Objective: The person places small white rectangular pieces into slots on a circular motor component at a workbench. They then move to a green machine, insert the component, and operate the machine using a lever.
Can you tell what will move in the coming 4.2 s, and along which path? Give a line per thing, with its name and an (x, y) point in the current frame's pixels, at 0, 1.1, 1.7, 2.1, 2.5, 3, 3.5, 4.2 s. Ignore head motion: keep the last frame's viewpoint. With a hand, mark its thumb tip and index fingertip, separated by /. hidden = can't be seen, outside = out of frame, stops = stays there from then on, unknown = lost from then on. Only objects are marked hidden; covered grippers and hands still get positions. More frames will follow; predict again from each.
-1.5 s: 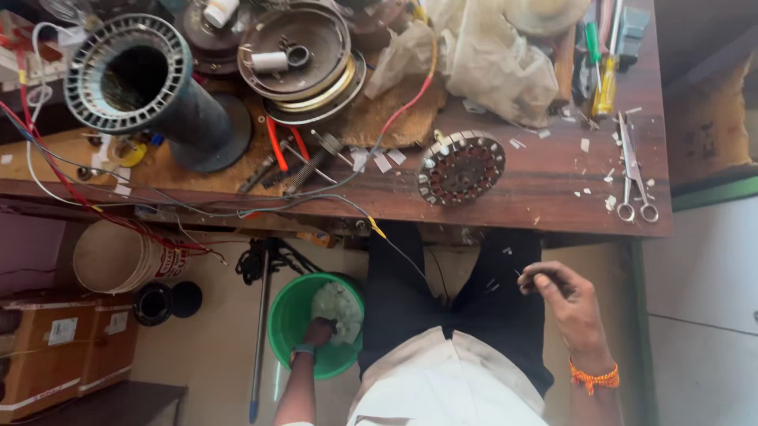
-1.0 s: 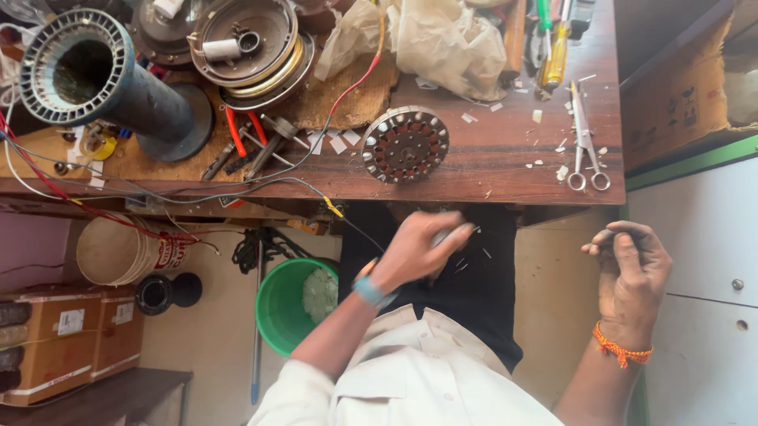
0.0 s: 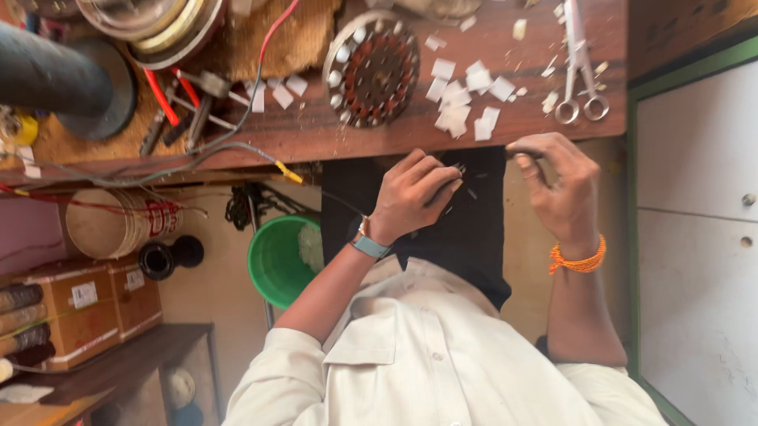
round slotted motor stator with shaft: (372, 71) (372, 71) (372, 71) (372, 71) (372, 71) (372, 71) (372, 71) (392, 21)
small white rectangular piece: (502, 89) (511, 85) (539, 136) (478, 214) (440, 230) (420, 227) (438, 206) (528, 173)
left hand: (455, 180)/(455, 173) (381, 225)/(384, 221) (340, 150)/(334, 135) (428, 247)/(437, 210) (440, 244)/(442, 222) (424, 226)/(413, 224) (431, 205)/(426, 193) (416, 53)/(364, 9)
right hand: (520, 149)/(518, 144) (537, 93)/(520, 73) (537, 135)/(552, 135) (484, 212)/(485, 193) (457, 219)/(458, 216) (430, 225)/(430, 215) (450, 209)/(454, 206) (534, 176)/(540, 183)

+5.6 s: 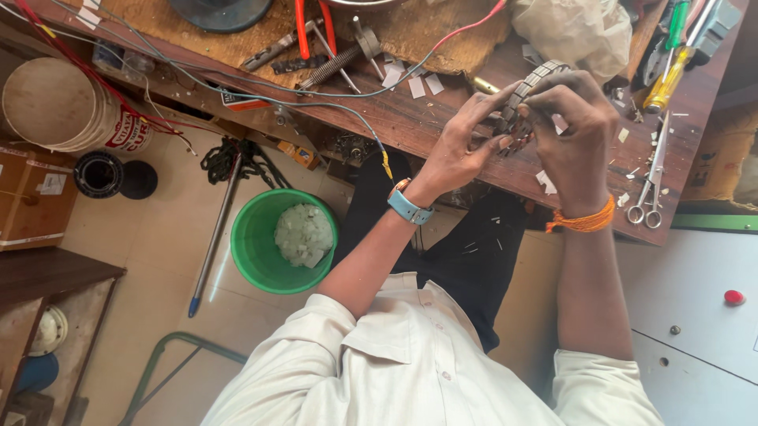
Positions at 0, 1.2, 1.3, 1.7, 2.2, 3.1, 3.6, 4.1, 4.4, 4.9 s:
small white rectangular piece: hidden hidden hidden (584, 162) (587, 157) (514, 212) (517, 210) (557, 118) (530, 93) (535, 99)
left hand: (506, 145)/(515, 83) (524, 149)/(519, 85) (526, 149)/(519, 85) (523, 147)/(516, 87) (528, 134)/(520, 71) (508, 232)/(510, 214) (515, 217)/(504, 213) (515, 140)/(496, 92) (516, 127)/(516, 79) (519, 130)/(521, 75)
right hand: (522, 103)/(528, 105) (536, 107)/(540, 95) (548, 115)/(551, 110) (614, 171)/(617, 166) (586, 168)/(590, 152) (512, 206)/(513, 203) (508, 220)/(523, 211) (556, 126)/(561, 126) (528, 95)/(533, 87) (531, 97)/(545, 82)

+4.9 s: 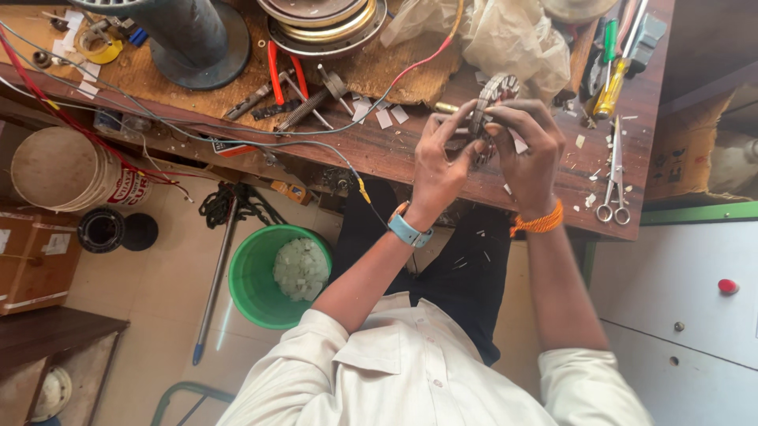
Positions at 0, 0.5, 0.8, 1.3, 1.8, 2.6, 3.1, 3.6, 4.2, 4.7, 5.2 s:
small white rectangular piece: (525, 151) (525, 151) (525, 151) (525, 151) (588, 172) (527, 245) (483, 255) (491, 241) (490, 153) (493, 134) (497, 115)
left hand: (482, 148)/(474, 100) (489, 150)/(478, 103) (485, 152)/(479, 102) (500, 146)/(483, 101) (481, 152)/(476, 114) (478, 244)/(487, 217) (465, 272)/(475, 255) (481, 247)/(467, 243) (486, 159)/(471, 128) (486, 146)/(483, 104) (487, 147)/(480, 103)
right hand: (484, 118)/(493, 104) (496, 123)/(504, 112) (492, 121)/(501, 113) (539, 156)/(538, 149) (581, 196)/(586, 175) (516, 255)/(525, 236) (475, 254)/(478, 256) (481, 254)/(487, 243) (489, 153)/(493, 147) (490, 121)/(496, 118) (500, 120)/(507, 110)

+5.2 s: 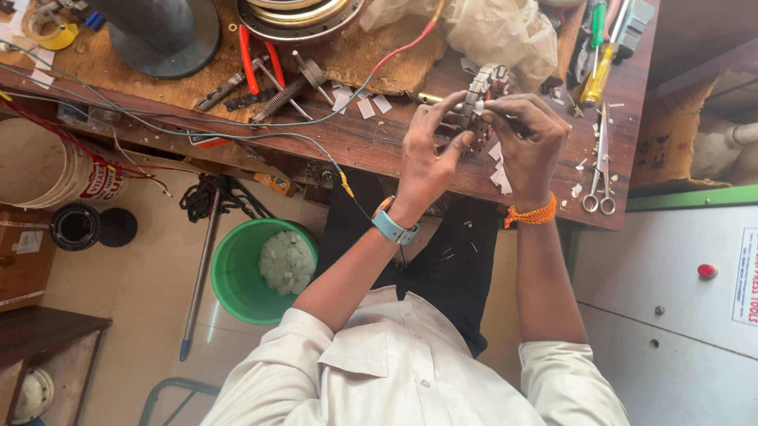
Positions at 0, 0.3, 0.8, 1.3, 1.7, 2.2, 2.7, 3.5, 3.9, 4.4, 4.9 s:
small white rectangular piece: (526, 198) (526, 198) (526, 198) (526, 198) (526, 198) (526, 198) (526, 198) (503, 211) (473, 203) (507, 144) hidden
left hand: (470, 138)/(463, 92) (473, 138)/(466, 94) (474, 135)/(471, 84) (481, 134)/(471, 85) (480, 138)/(470, 89) (463, 131)/(455, 95) (454, 121)/(436, 83) (479, 235)/(503, 217) (468, 204)/(454, 205) (459, 141)/(440, 114) (456, 124)/(455, 79)
right hand: (484, 110)/(490, 100) (482, 111)/(487, 101) (486, 109)/(489, 101) (488, 110)/(496, 95) (485, 111)/(490, 101) (565, 166)/(570, 165) (518, 204)/(536, 189) (494, 212)/(497, 211) (468, 218)/(478, 203) (508, 149)/(514, 144) (470, 91)/(476, 90)

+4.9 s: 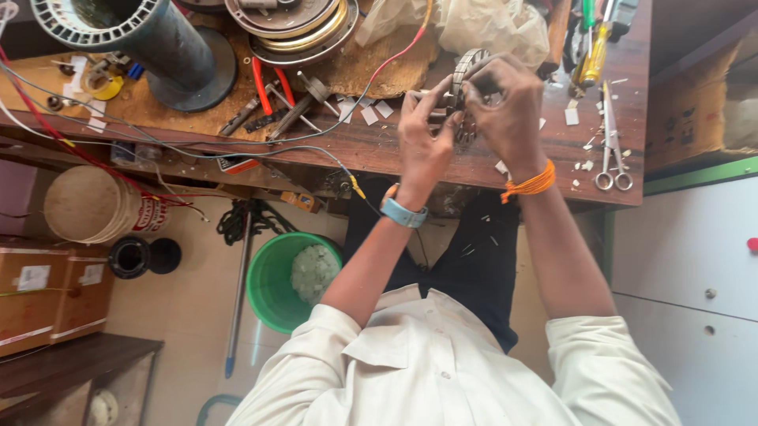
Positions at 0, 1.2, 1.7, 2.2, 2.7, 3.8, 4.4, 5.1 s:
small white rectangular piece: (572, 116) hidden (577, 108) (596, 127) (618, 150) (458, 188) (445, 147) (481, 131)
left hand: (458, 119)/(451, 76) (461, 122)/(450, 76) (458, 119)/(454, 80) (476, 78)/(462, 75) (470, 93)/(457, 75) (460, 196)/(458, 175) (444, 142)/(435, 145) (424, 141)/(417, 117)
right hand: (466, 86)/(471, 84) (501, 92)/(508, 88) (574, 112)/(586, 94) (591, 129)/(600, 122) (618, 151)/(630, 148) (466, 174)/(468, 175) (442, 158)/(445, 148) (485, 140)/(494, 143)

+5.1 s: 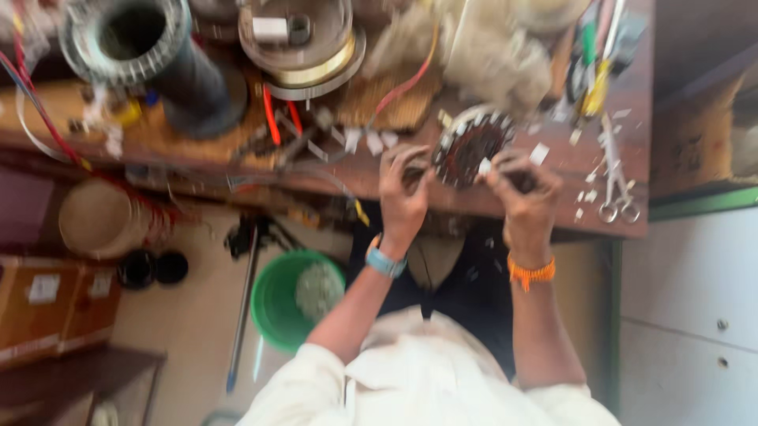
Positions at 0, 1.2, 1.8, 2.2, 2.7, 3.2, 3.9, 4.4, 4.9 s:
round slotted motor stator with shaft: (473, 147) (476, 138) (484, 137) (488, 137) (472, 153) (475, 156) (470, 158) (477, 138) (472, 161)
small white rectangular piece: (484, 168) hidden (492, 128) hidden hidden hidden hidden hidden hidden
left hand: (429, 173)/(422, 150) (468, 163)/(464, 122) (489, 167)/(472, 113) (488, 167)/(473, 117) (462, 293)/(442, 279) outside (566, 366)/(591, 398) (486, 213)/(502, 191) (461, 188)/(442, 146)
right hand: (489, 175)/(498, 179) (480, 130)/(485, 126) (495, 135)/(503, 125) (491, 132)/(493, 126) (550, 216)/(553, 193) (440, 177)/(478, 136) (450, 181)/(474, 149) (454, 193)/(464, 158) (543, 165)/(556, 149)

